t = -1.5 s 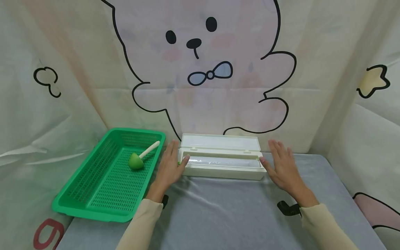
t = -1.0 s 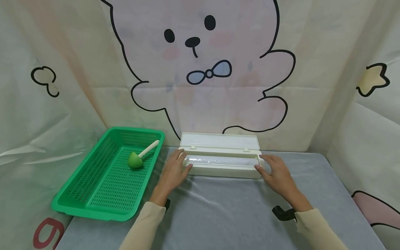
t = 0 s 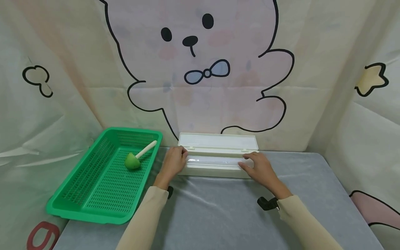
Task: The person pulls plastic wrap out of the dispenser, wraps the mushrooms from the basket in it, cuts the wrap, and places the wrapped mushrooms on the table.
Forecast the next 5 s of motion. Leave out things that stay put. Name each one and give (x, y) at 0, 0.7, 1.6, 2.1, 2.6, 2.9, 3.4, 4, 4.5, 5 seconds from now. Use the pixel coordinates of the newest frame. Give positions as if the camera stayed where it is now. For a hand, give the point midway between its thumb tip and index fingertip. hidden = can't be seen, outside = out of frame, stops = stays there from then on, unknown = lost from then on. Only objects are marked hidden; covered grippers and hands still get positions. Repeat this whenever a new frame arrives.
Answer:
clear plastic wrap sheet: (216, 161) (215, 160) (219, 157) (220, 152) (221, 149) (222, 146) (223, 142) (223, 138) (224, 135) (225, 139)
left hand: (190, 154) (189, 151) (189, 149) (189, 144) (188, 135) (188, 130) (186, 122) (184, 115) (182, 111) (182, 116)
right hand: (244, 161) (247, 162) (255, 153) (258, 147) (263, 139) (265, 134) (270, 125) (277, 116) (283, 112) (287, 118)

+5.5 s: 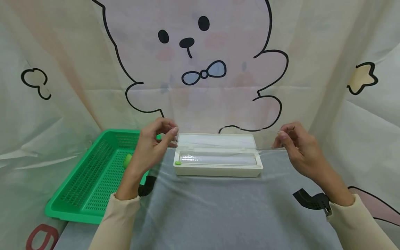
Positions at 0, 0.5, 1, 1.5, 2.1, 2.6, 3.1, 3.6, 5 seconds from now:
clear plastic wrap sheet: (223, 149) (223, 166) (224, 187) (221, 196) (220, 208) (218, 208) stops
left hand: (180, 130) (181, 153) (184, 197) (187, 226) (194, 225) (194, 213) (192, 209) (189, 183) (134, 150)
right hand: (283, 134) (279, 159) (276, 204) (266, 235) (250, 233) (250, 215) (250, 211) stops

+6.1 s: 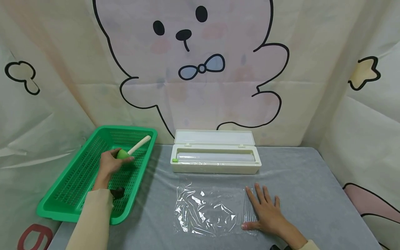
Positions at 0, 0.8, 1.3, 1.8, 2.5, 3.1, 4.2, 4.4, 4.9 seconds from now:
green-capped toy mushroom with white stem: (130, 152) (139, 138) (168, 144) (199, 166) (213, 192) (218, 193) stops
left hand: (128, 153) (138, 139) (167, 145) (199, 168) (212, 193) (217, 194) (204, 191) (198, 201) (184, 230)

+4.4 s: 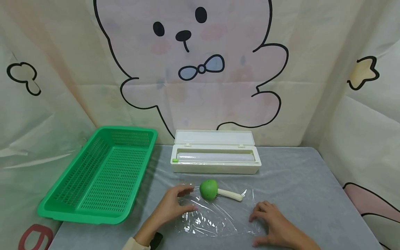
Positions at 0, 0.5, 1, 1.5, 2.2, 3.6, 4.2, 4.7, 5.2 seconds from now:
green-capped toy mushroom with white stem: (217, 192) (217, 192) (217, 192) (217, 192) (216, 188) (215, 180) stops
clear plastic wrap sheet: (217, 208) (217, 207) (219, 198) (220, 191) (219, 186) (217, 178) stops
left hand: (198, 200) (184, 229) (187, 211) (189, 202) (187, 181) (184, 169) (186, 168) (187, 169) (180, 169)
right hand: (253, 236) (257, 231) (260, 216) (263, 201) (258, 183) (254, 173) (252, 173) (251, 175) (257, 178)

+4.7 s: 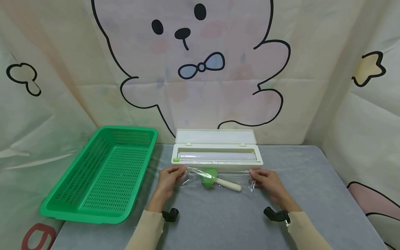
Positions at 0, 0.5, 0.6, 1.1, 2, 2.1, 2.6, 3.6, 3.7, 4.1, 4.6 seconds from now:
green-capped toy mushroom with white stem: (217, 180) (218, 180) (218, 180) (218, 180) (217, 179) (217, 178) (219, 169) (220, 166) (219, 161) (219, 146) (220, 139)
clear plastic wrap sheet: (218, 178) (218, 178) (217, 178) (217, 178) (217, 178) (218, 177) (220, 169) (221, 164) (220, 160) (221, 147) (221, 140)
left hand: (188, 168) (180, 169) (182, 173) (188, 179) (190, 183) (189, 178) (188, 164) (195, 165) (193, 160) (191, 142) (190, 135)
right hand: (253, 174) (258, 177) (255, 183) (249, 191) (249, 187) (251, 186) (255, 169) (255, 165) (255, 162) (257, 146) (259, 136)

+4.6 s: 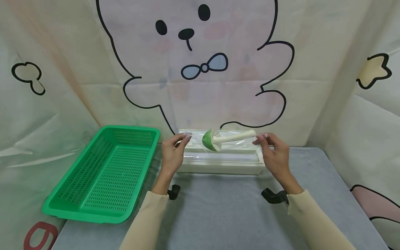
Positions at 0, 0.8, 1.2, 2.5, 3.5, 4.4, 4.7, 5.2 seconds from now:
green-capped toy mushroom with white stem: (222, 140) (223, 134) (225, 134) (221, 179) (218, 178) stops
clear plastic wrap sheet: (223, 141) (227, 138) (228, 137) (219, 178) (217, 177) (213, 180) stops
left hand: (192, 135) (192, 131) (191, 131) (191, 178) (193, 177) (185, 161) stops
right hand: (262, 137) (266, 131) (269, 131) (257, 181) (250, 180) (262, 175) (239, 170) (194, 160)

